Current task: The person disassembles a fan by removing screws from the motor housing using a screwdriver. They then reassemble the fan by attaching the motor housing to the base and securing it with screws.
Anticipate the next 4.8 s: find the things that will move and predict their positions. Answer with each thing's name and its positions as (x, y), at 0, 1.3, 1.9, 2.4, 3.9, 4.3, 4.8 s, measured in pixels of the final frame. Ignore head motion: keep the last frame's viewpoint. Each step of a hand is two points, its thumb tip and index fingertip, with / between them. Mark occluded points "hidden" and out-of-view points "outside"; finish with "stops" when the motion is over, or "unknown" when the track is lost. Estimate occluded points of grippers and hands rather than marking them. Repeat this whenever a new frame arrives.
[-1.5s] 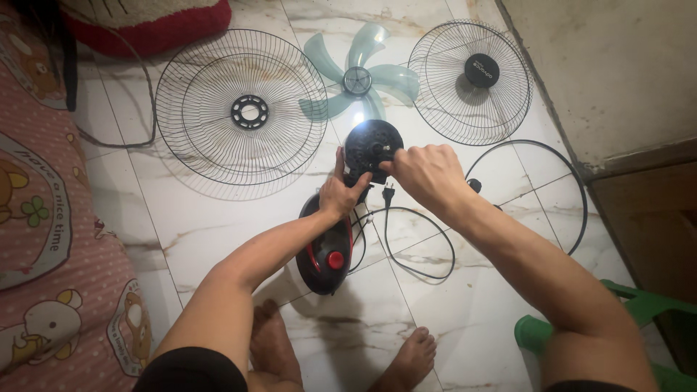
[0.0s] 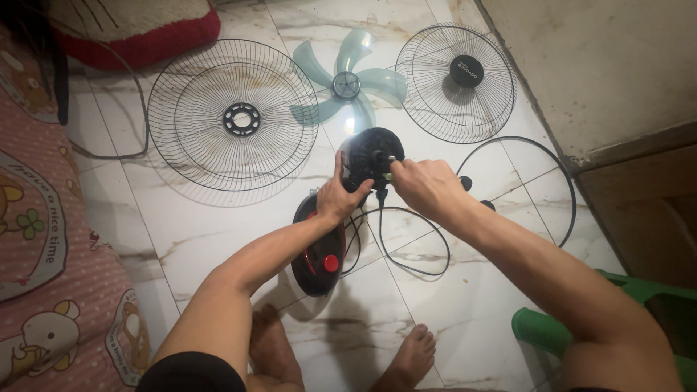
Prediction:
right hand: (395, 178)/(404, 176) (390, 176)/(401, 176) (400, 178)/(395, 171) (394, 183)/(391, 176) (382, 170)/(391, 170) stops

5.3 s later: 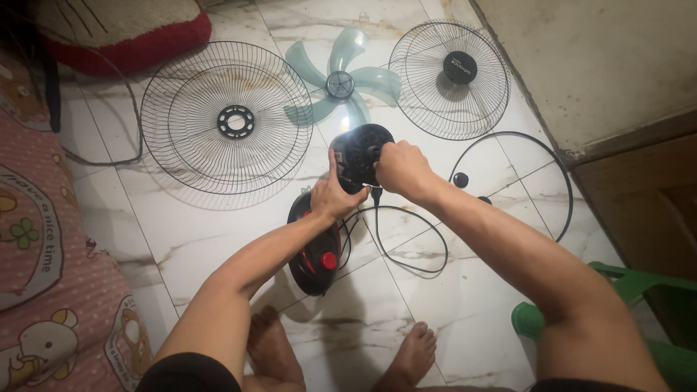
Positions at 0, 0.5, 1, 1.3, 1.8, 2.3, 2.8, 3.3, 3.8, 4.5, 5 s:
green-handled screwdriver: hidden (397, 176) (419, 172) (414, 182) (407, 189) stops
small metal screw: hidden (399, 154) (399, 154) (399, 154) (399, 154) (399, 154) (405, 152) (409, 149) (383, 156) (372, 156) hidden
left hand: (367, 191)/(324, 147) (364, 189)/(323, 148) (355, 185)/(324, 147) (350, 185)/(322, 151) (351, 186)/(335, 159) (350, 185)/(334, 158) (349, 185)/(332, 161) (354, 186)/(325, 149) stops
right hand: (377, 166)/(388, 169) (401, 175)/(422, 180) (420, 174)/(422, 174) (414, 190)/(417, 189) (407, 187)/(415, 186) (407, 156)/(405, 150) (407, 153)/(406, 155) (409, 149)/(410, 148) (385, 159)/(384, 153) (376, 159)/(379, 154) (376, 155)/(374, 121)

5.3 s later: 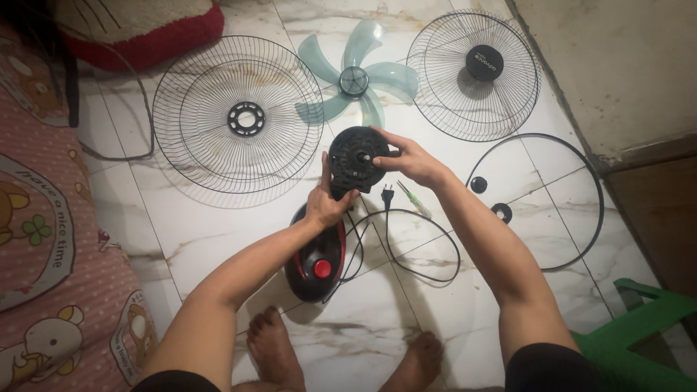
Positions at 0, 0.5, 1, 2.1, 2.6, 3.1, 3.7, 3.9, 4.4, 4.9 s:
green-handled screwdriver: (414, 199) (414, 199) (414, 199) (445, 156) (429, 145) (423, 154) (418, 156) (416, 155) (410, 158) (387, 152)
right hand: (375, 162)/(368, 127) (381, 162)/(373, 130) (382, 154)/(374, 129) (454, 163)/(457, 152) (455, 134)/(438, 135) (415, 150)/(414, 148) (406, 155)/(404, 151) (406, 154)/(402, 152) (392, 159)/(393, 153) (387, 158)/(389, 140)

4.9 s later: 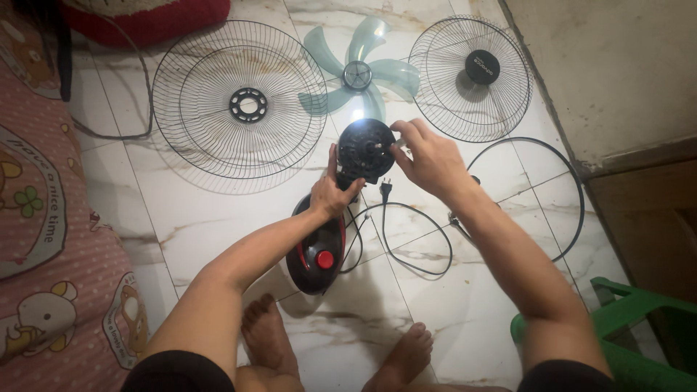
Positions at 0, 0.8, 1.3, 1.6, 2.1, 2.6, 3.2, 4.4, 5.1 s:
right hand: (394, 151)/(398, 132) (402, 154)/(423, 151) (413, 159)/(413, 154) (413, 149)/(415, 169) (421, 159)/(420, 154) (412, 157)/(426, 162) (407, 156)/(413, 154) (409, 150)/(415, 141) (407, 157)/(422, 156)

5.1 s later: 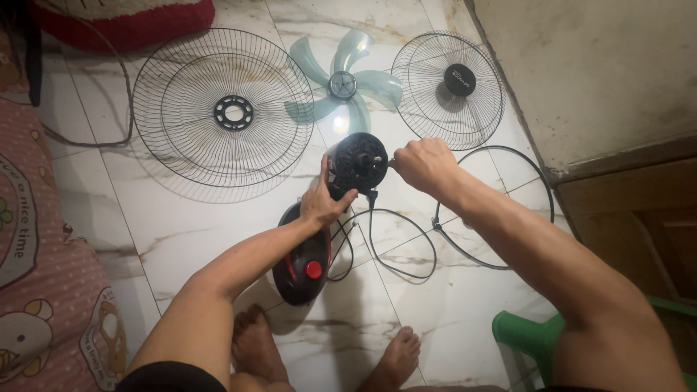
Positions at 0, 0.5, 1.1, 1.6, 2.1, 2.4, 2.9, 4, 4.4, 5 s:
black fan motor housing on red-black base: (358, 162) (358, 165) (358, 165) (356, 164) (357, 165) (356, 164) (355, 163) (352, 165) (352, 166) (344, 167)
green-handled screwdriver: (391, 163) (383, 161) (389, 165) (389, 164) (383, 161) (387, 162) (385, 162) (387, 166) (405, 165) (402, 184)
left hand: (354, 193)/(319, 155) (356, 199)/(321, 155) (355, 197)/(320, 153) (353, 197)/(318, 153) (353, 198)/(317, 156) (353, 197)/(317, 154) (351, 197)/(314, 155) (349, 199)/(312, 156) (345, 198)/(314, 154) (339, 201)/(310, 158)
right hand: (393, 166)/(408, 165) (395, 164)/(399, 164) (391, 166)/(400, 168) (395, 165)/(394, 161) (394, 169)/(395, 166) (391, 166)/(393, 164) (387, 165)/(395, 166) (388, 161)/(401, 176) (406, 157)/(405, 177) (400, 192)/(404, 187)

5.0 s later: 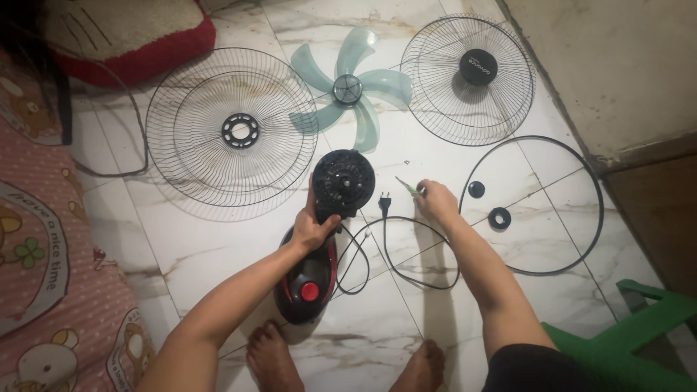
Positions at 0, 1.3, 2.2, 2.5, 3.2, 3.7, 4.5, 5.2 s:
green-handled screwdriver: (413, 191) (409, 204) stops
small metal screw: (406, 162) (406, 162) (351, 144) (335, 147) (353, 153) (348, 160) (348, 165) hidden
right hand: (414, 197)/(419, 191) (413, 167)/(412, 169) (362, 134)/(358, 132) (345, 143)/(341, 142) (358, 156)/(354, 149) (353, 167)/(349, 160) (353, 172)/(352, 166) (351, 172)/(348, 153)

